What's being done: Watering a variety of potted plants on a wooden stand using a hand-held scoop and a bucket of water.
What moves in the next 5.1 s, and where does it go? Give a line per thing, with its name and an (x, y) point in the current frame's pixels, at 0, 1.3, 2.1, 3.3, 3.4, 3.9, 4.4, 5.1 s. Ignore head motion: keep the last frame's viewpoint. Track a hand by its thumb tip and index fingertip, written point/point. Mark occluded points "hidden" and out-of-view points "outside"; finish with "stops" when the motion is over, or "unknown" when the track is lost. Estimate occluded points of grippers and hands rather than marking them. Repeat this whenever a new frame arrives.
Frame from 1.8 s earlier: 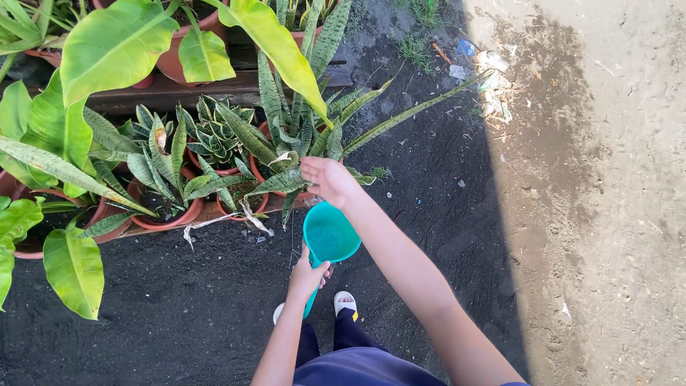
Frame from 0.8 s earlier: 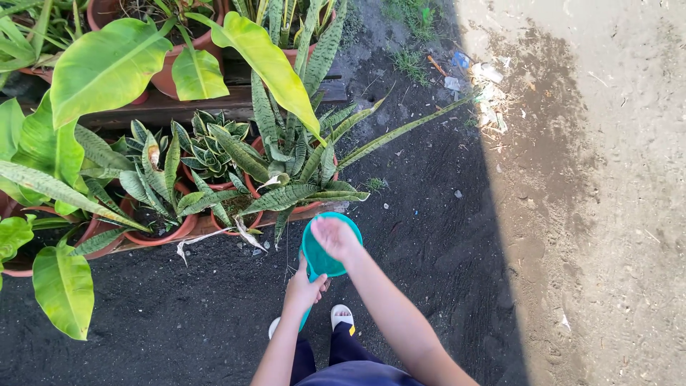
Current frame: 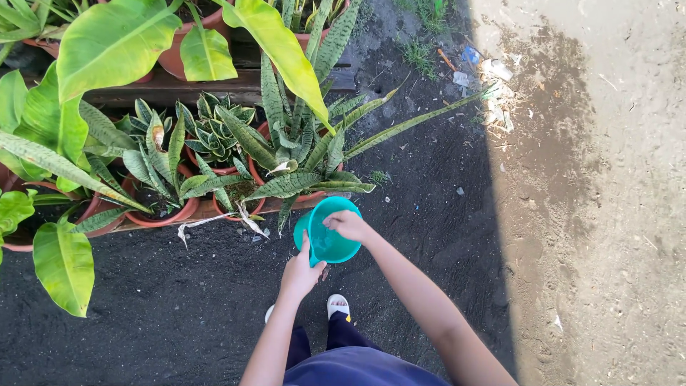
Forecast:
teal plastic water scoop: (329, 233) (322, 233) (332, 227) (338, 233) (339, 237) (321, 235) (319, 237) (263, 260)
left hand: (321, 266)/(305, 235) (316, 264)/(296, 241) (320, 261)/(305, 231) (330, 266)/(327, 226) (333, 265)/(327, 226) (317, 263)/(295, 243) (315, 264)/(293, 246) (266, 291)/(248, 281)
right hand: (328, 220)/(322, 222) (321, 167)/(311, 169) (317, 214)/(314, 214) (319, 223)/(317, 228) (318, 221)/(314, 226) (319, 153)/(310, 154) (327, 166)/(320, 155) (255, 251)/(243, 251)

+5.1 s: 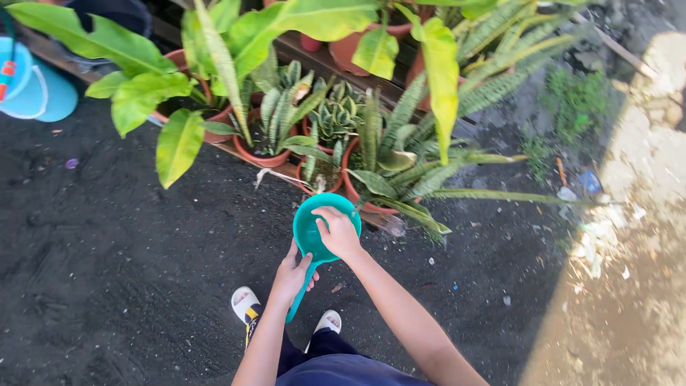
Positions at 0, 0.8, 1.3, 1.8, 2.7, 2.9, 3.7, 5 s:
teal plastic water scoop: (322, 231) (111, 139) (21, 59) outside (126, 38) (135, 44) outside (241, 171)
left hand: (311, 255)/(299, 239) (115, 171)/(94, 163) (24, 83)/(12, 87) outside (117, 64)/(131, 45) (124, 55)/(129, 41) outside (219, 183)/(215, 186)
right hand: (319, 219)/(310, 213) (126, 139)/(111, 137) (48, 56)/(32, 43) outside (117, 37)/(128, 30) (113, 34)/(123, 29) (93, 1)/(131, 11) (243, 168)/(253, 166)

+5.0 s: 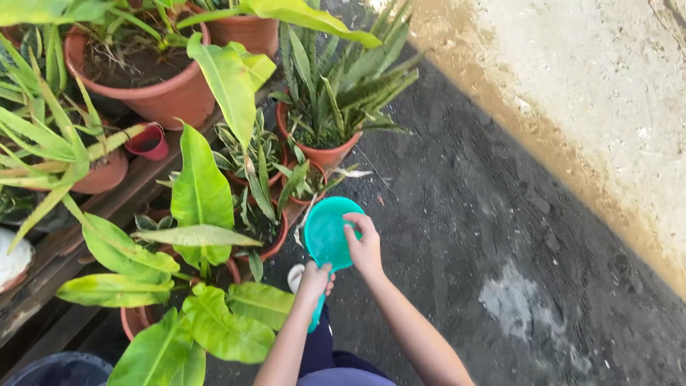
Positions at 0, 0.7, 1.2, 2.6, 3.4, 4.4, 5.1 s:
teal plastic water scoop: (333, 237) (310, 204) (311, 183) (320, 182) (331, 174) (305, 187) (311, 177)
left hand: (330, 265)/(332, 271) (311, 225)/(310, 228) (319, 209)/(319, 212) (329, 205)/(328, 207) (337, 198)/(339, 201) (318, 208)/(320, 213) (325, 198)/(326, 205)
right hand: (346, 226)/(343, 218) (296, 151)/(288, 155) (295, 119)/(286, 121) (272, 89)/(262, 101) (333, 172)/(323, 174) (295, 140)/(289, 141) (311, 173)/(304, 174)

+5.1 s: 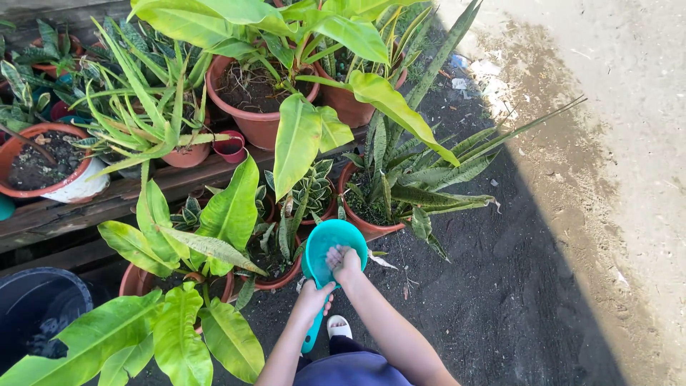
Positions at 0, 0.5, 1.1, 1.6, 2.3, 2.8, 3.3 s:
teal plastic water scoop: (332, 256) (313, 269) (286, 263) (326, 260) (313, 262) (316, 254) (339, 254)
left hand: (333, 283)/(331, 291) (318, 292)/(315, 304) (298, 287)/(295, 300) (333, 289)/(329, 298) (324, 288)/(321, 294) (327, 282)/(320, 288) (346, 284)/(339, 291)
right hand: (341, 247)/(335, 244) (332, 168)/(317, 181) (311, 208)/(305, 209) (332, 245)/(321, 244) (326, 151)/(330, 161) (327, 232)/(320, 232) (351, 241)/(340, 237)

